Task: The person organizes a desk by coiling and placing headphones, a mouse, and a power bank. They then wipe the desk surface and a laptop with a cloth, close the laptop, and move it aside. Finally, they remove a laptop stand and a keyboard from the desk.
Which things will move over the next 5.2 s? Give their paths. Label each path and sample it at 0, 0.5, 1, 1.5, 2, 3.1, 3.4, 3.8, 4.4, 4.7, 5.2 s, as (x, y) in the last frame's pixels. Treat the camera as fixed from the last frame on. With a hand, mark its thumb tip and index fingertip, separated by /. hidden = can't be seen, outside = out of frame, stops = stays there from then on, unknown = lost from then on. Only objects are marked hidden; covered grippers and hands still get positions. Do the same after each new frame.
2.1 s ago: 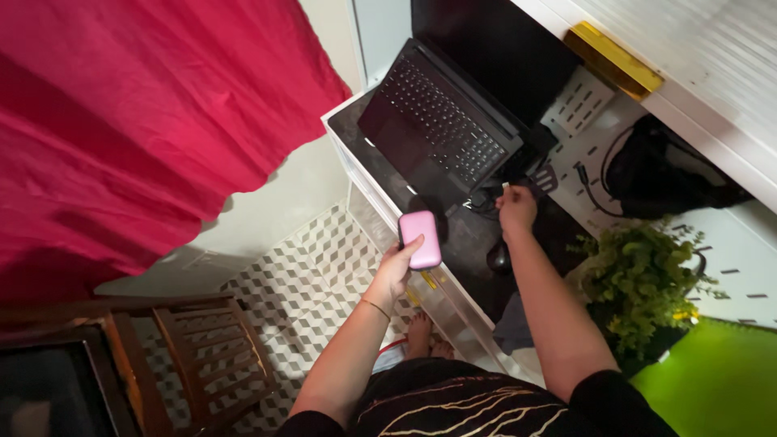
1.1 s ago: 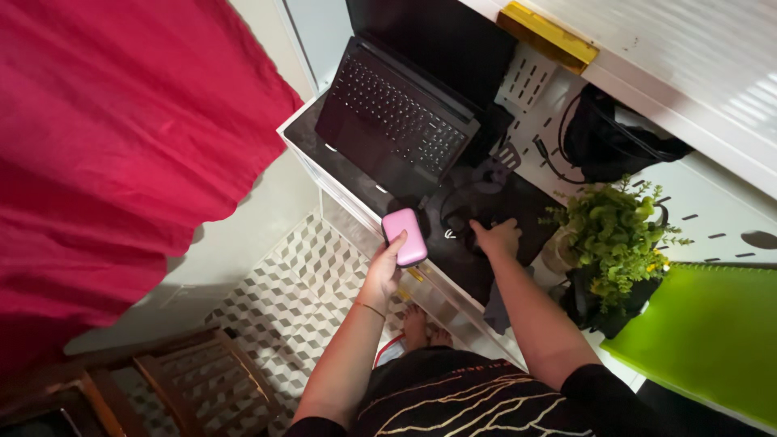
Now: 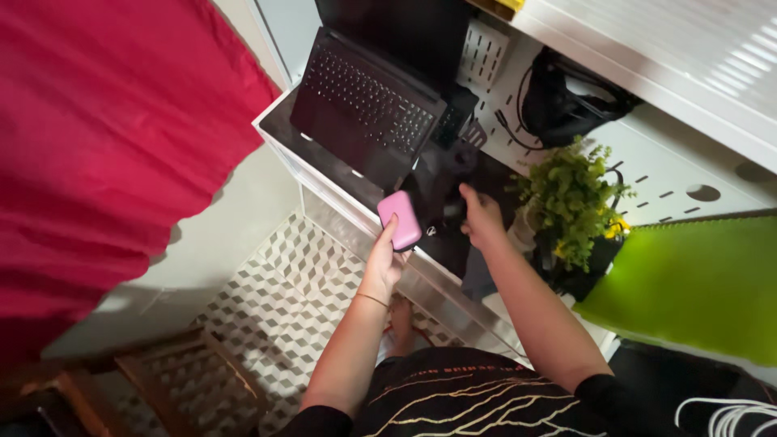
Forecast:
pink zippered case: (399, 220) (407, 250) (413, 268) (536, 250) (615, 237) (607, 254) (611, 248) (612, 251) stops
black wired mouse: (456, 209) (467, 233) (518, 282) (627, 285) (646, 279) (612, 266) (611, 262) (617, 267) hidden hidden hidden
left hand: (392, 218)/(399, 215) (391, 257)/(416, 246) (394, 288)/(425, 252) (532, 258)/(538, 239) (632, 250)/(595, 223) (600, 281)/(615, 252) (600, 273)/(609, 255) (593, 280)/(605, 263) (588, 264)/(592, 256) (480, 244)/(483, 236) (385, 244)/(388, 238)
right hand: (463, 186)/(462, 197) (479, 198)/(461, 212) (522, 258)/(513, 232) (631, 263)/(617, 258) (655, 258)/(632, 269) (598, 267)/(610, 260) (596, 267)/(601, 260) (592, 267)/(605, 261) (622, 252)/(633, 235) (605, 238)/(615, 216) (520, 224)/(514, 210)

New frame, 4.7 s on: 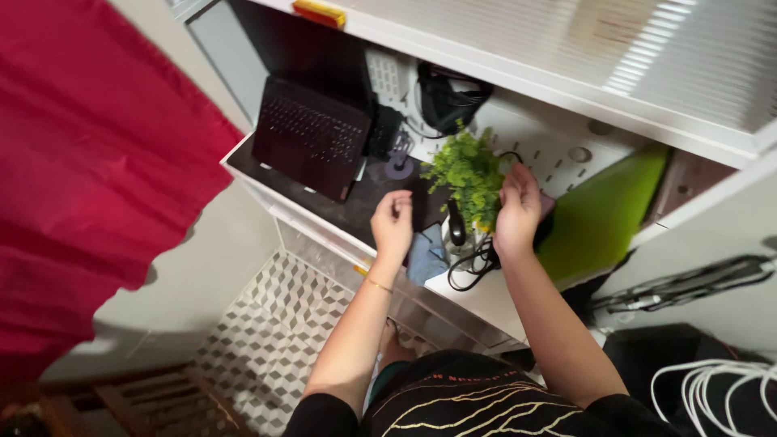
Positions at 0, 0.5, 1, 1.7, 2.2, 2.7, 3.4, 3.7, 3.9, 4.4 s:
blue cleaning cloth: (426, 256) (426, 256) (426, 256) (426, 256) (426, 256) (426, 256) (379, 206) (316, 193) (276, 186) (231, 159)
left hand: (405, 202)/(408, 195) (334, 218)/(336, 214) (291, 191)/(297, 188) (293, 177)/(297, 179) (323, 188)/(326, 189) (405, 223)/(403, 224) (365, 211)/(373, 203) (301, 198)/(314, 193) (272, 195)/(275, 189) (241, 174)/(229, 168)
right hand: (507, 185)/(513, 166) (432, 178)/(428, 169) (385, 133)/(382, 124) (375, 24)/(383, 32) (394, 54)/(400, 52) (425, 117)/(415, 119) (436, 157)/(423, 160) (402, 170)/(399, 169) (383, 178)/(387, 174) (337, 183)/(352, 161)

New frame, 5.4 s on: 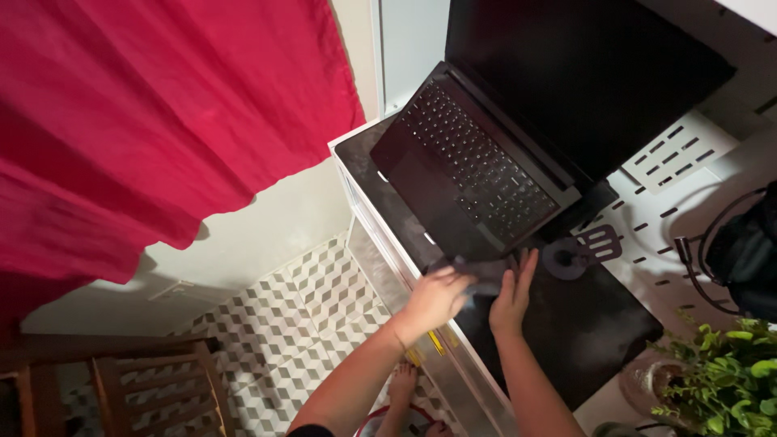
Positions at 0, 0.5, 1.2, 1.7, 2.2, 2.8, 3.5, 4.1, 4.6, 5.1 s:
blue cleaning cloth: (477, 274) (415, 177) (487, 265) (462, 230) (448, 291) (376, 252) (393, 242) (332, 169) (400, 153) (372, 147)
left hand: (462, 297)/(472, 278) (419, 178)/(408, 181) (471, 286)/(489, 262) (464, 250)/(479, 216) (461, 316)/(479, 303) (391, 258)/(400, 248) (407, 262)/(421, 247) (347, 195)/(328, 169) (417, 183)/(418, 145) (378, 162)/(364, 137)
right hand: (510, 273)/(536, 252) (517, 276)/(532, 256) (513, 274)/(517, 255) (519, 278)/(521, 258) (518, 278)/(519, 258) (516, 279)/(517, 259) (509, 274)/(510, 256) stops

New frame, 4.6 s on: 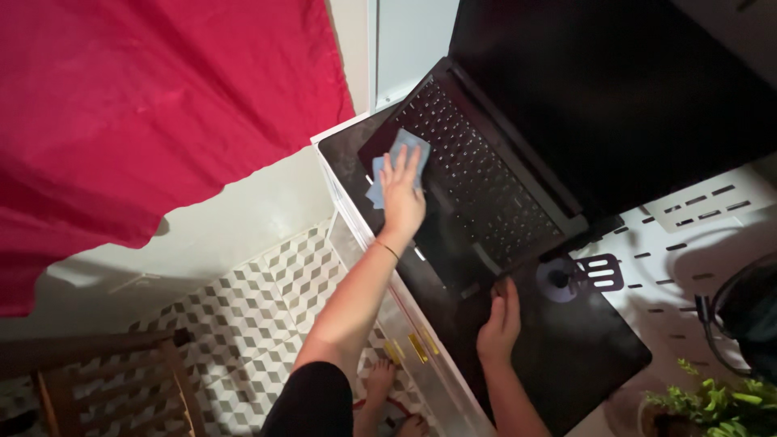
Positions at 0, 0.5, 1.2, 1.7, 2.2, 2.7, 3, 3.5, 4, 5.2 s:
blue cleaning cloth: (399, 166) (365, 152) (425, 85) (505, 173) (565, 300) (473, 68) (553, 53) (572, 107) (543, 85) (593, 105)
left hand: (413, 189)/(417, 149) (371, 162)/(357, 132) (443, 81)/(441, 54) (505, 203)/(537, 163) (533, 292)/(565, 280) (459, 57)/(446, 29) (557, 98)/(561, 49) (556, 150)/(580, 97) (521, 126)/(558, 71) (578, 155)/(601, 84)

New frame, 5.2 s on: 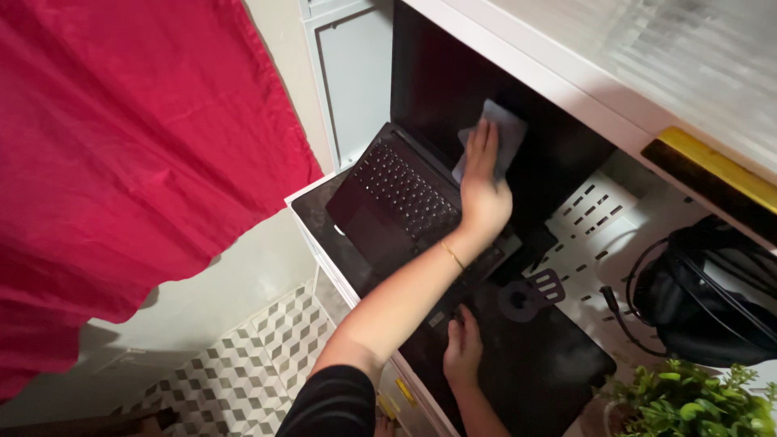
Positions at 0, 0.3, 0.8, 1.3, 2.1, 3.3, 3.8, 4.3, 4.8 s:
blue cleaning cloth: (493, 141) (455, 105) (445, 111) (469, 139) (450, 117) (447, 86) (540, 184) (481, 237) (453, 218)
left hand: (494, 181)/(493, 124) (462, 138)/(454, 88) (444, 143)/(451, 92) (466, 170)/(479, 123) (448, 143)/(454, 103) (483, 87)/(476, 53) (537, 225)/(582, 211) (481, 268)/(499, 260) (459, 242)/(484, 223)

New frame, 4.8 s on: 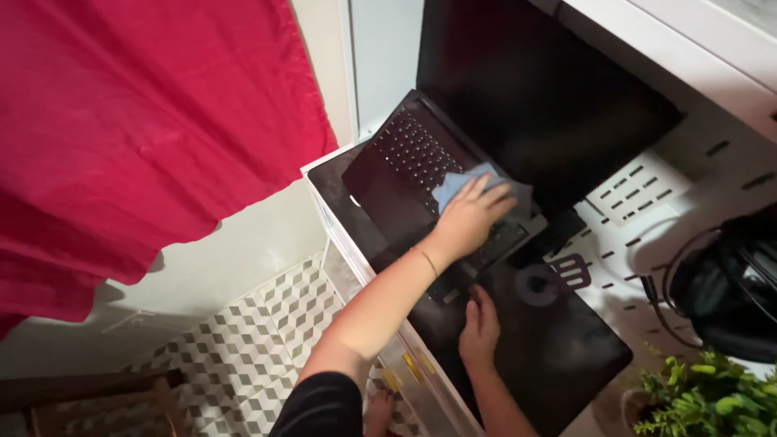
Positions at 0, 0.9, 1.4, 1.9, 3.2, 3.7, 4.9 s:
blue cleaning cloth: (481, 194) (373, 129) (365, 180) (410, 253) (369, 254) (342, 215) (321, 269)
left hand: (485, 219)/(514, 201) (377, 139)/(374, 114) (382, 202)/(376, 172) (423, 287)/(431, 247) (380, 273)/(388, 251) (352, 232)/(357, 208) (312, 266)/(299, 257)
right hand: (472, 303)/(477, 288) (471, 303)/(475, 288) (469, 300)/(472, 288) (478, 297)/(477, 283) (484, 296)/(480, 282) stops

